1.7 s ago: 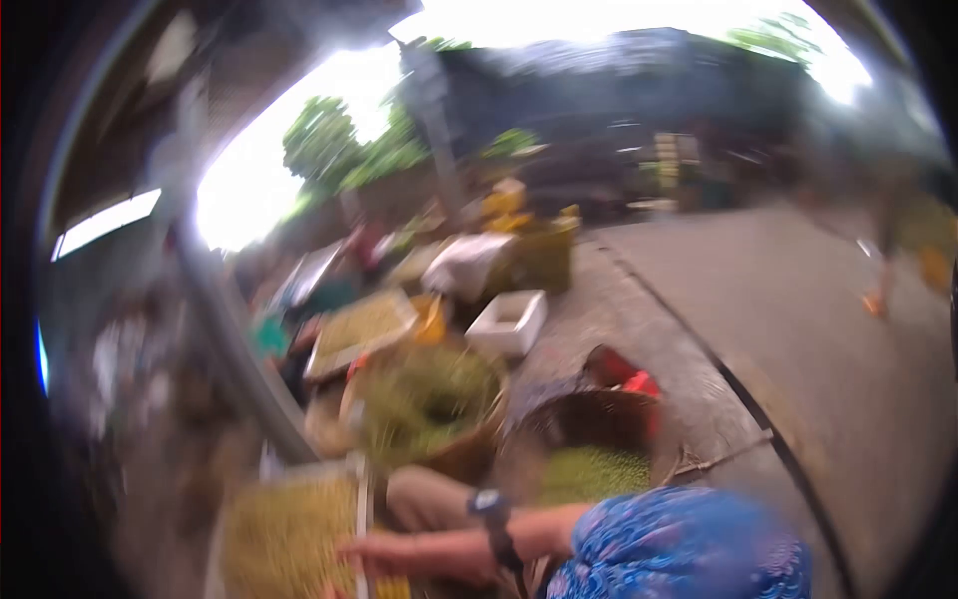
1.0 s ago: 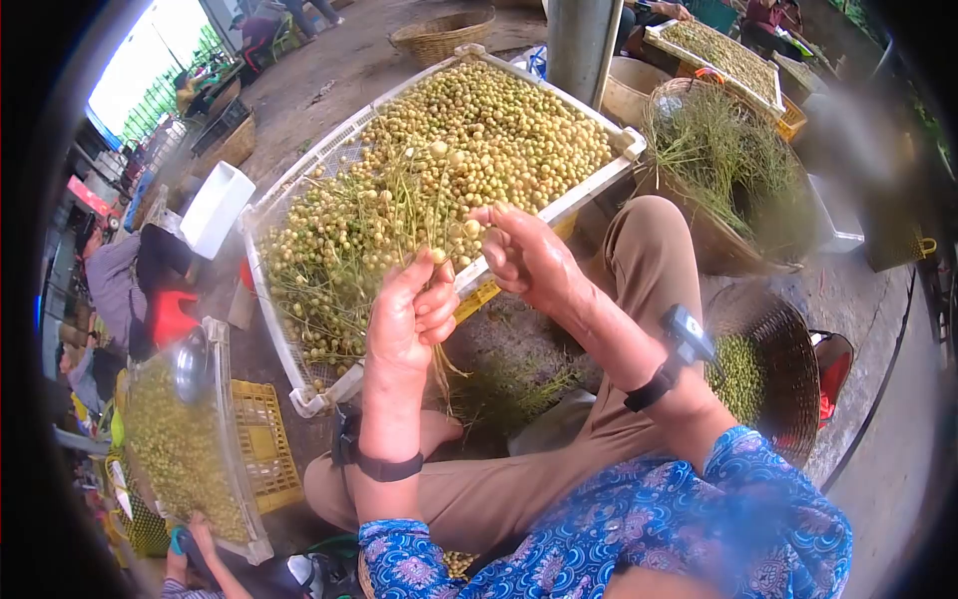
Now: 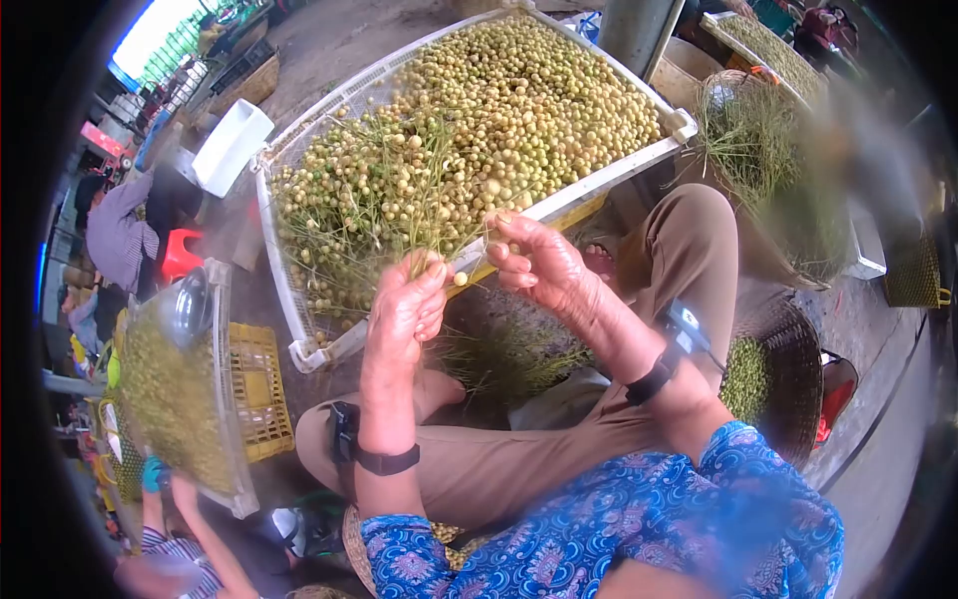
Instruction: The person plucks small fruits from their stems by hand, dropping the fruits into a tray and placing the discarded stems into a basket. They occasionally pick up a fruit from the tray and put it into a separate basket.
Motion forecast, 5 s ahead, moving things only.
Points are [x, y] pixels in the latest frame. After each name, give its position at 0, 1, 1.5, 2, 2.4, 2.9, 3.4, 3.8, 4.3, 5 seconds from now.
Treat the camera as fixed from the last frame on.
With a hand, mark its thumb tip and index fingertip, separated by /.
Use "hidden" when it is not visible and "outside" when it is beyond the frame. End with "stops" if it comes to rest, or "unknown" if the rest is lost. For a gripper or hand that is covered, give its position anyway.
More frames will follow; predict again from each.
bunch of thin stems with yellow fruits: [425, 255] [431, 268] [433, 255] [426, 252] [438, 256] [464, 264] [472, 258] [484, 263] [489, 262] [441, 260]
left hand: [439, 264]/[446, 267] [435, 279]/[443, 278] [441, 274]/[447, 277] [474, 269]/[469, 258] [471, 265]/[470, 269] [485, 282]/[488, 282] [468, 260]/[488, 292] [471, 268]/[484, 308] [482, 272]/[489, 309] [452, 253]/[458, 274]
right hand: [501, 219]/[498, 228] [480, 196]/[469, 205] [533, 173]/[492, 191] [469, 235]/[453, 225] [469, 242]/[456, 225] [529, 163]/[486, 170] [553, 146]/[550, 153] [605, 134]/[596, 137] [522, 187]/[502, 191] [464, 251]/[470, 265]

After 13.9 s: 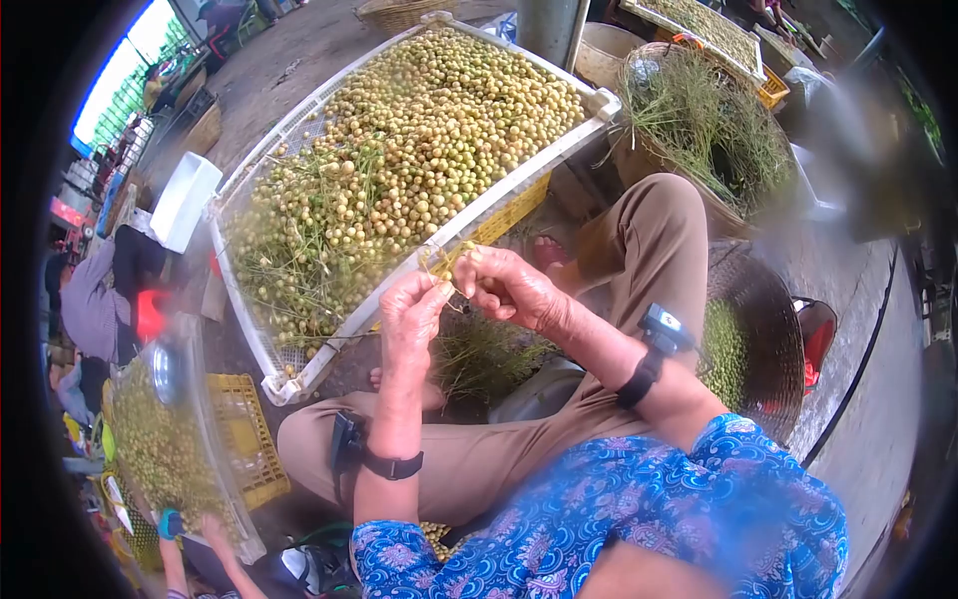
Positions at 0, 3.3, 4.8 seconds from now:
left hand: [446, 283]/[440, 298] [513, 285]/[516, 274] [484, 350]/[475, 322]
right hand: [474, 253]/[470, 278] [500, 274]/[495, 267] [752, 249]/[742, 245]

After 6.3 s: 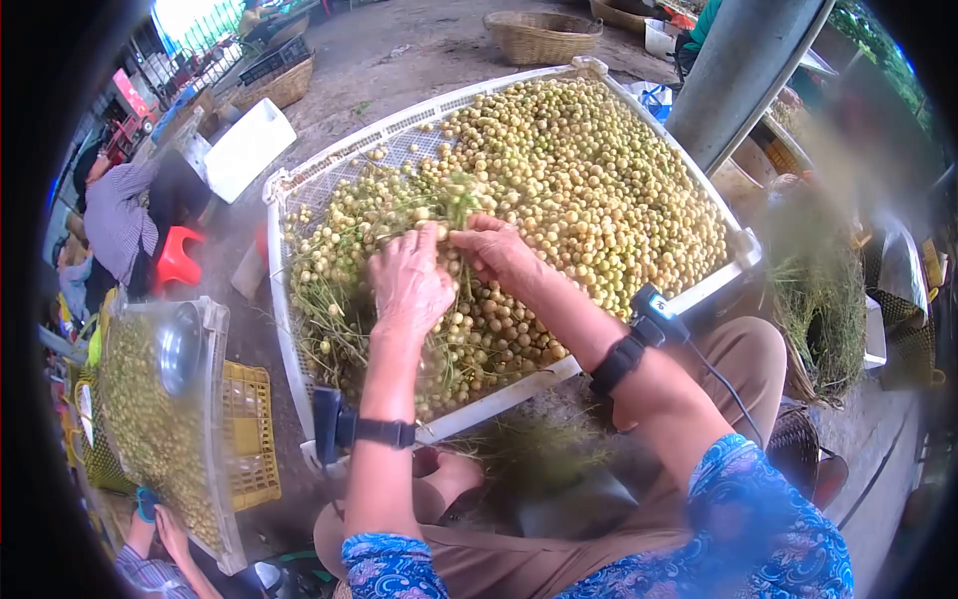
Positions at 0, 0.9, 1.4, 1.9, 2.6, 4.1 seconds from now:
leafy branch with yellow and green fruits: [455, 219] [440, 242] [443, 253] [434, 259] [435, 290] [433, 342]
left hand: [434, 273]/[427, 228] [371, 295]/[373, 268] [414, 271]/[416, 280] [427, 268]/[445, 276] [434, 290]/[440, 276] [428, 337]/[438, 314]
right hand: [451, 233]/[456, 236] [451, 242]/[464, 241] [453, 261]/[464, 272] [456, 315]/[463, 297] [485, 323]/[476, 282] [513, 366]/[509, 372]

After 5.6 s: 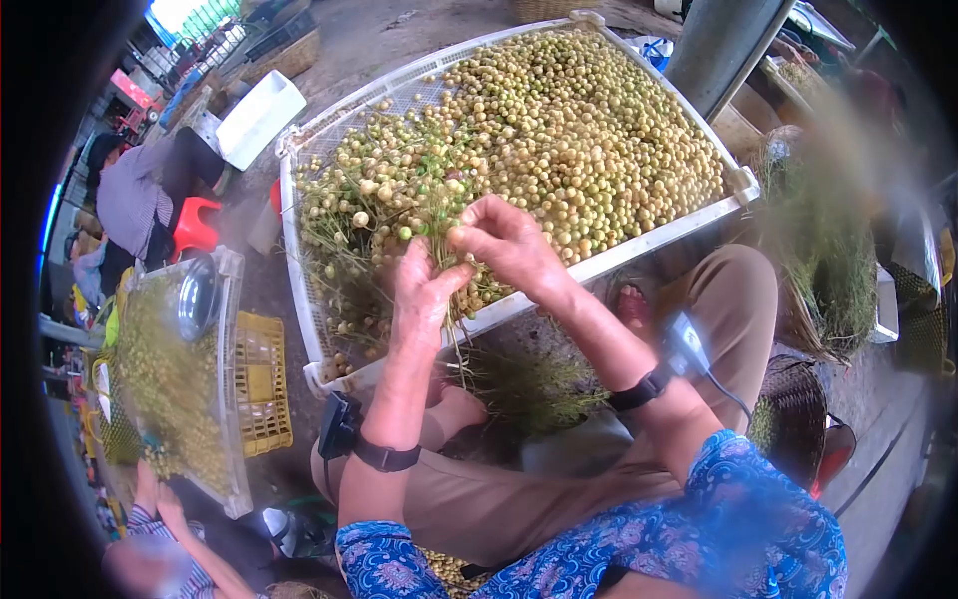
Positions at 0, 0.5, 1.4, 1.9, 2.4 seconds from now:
left hand: [465, 260]/[460, 231] [423, 241]/[444, 227] [432, 243]/[450, 220] [445, 250]/[455, 225] [455, 259]/[458, 238]
right hand: [464, 226]/[468, 231] [478, 240]/[471, 250] [464, 273]/[466, 257] [458, 269]/[465, 274] [479, 215]/[471, 221]

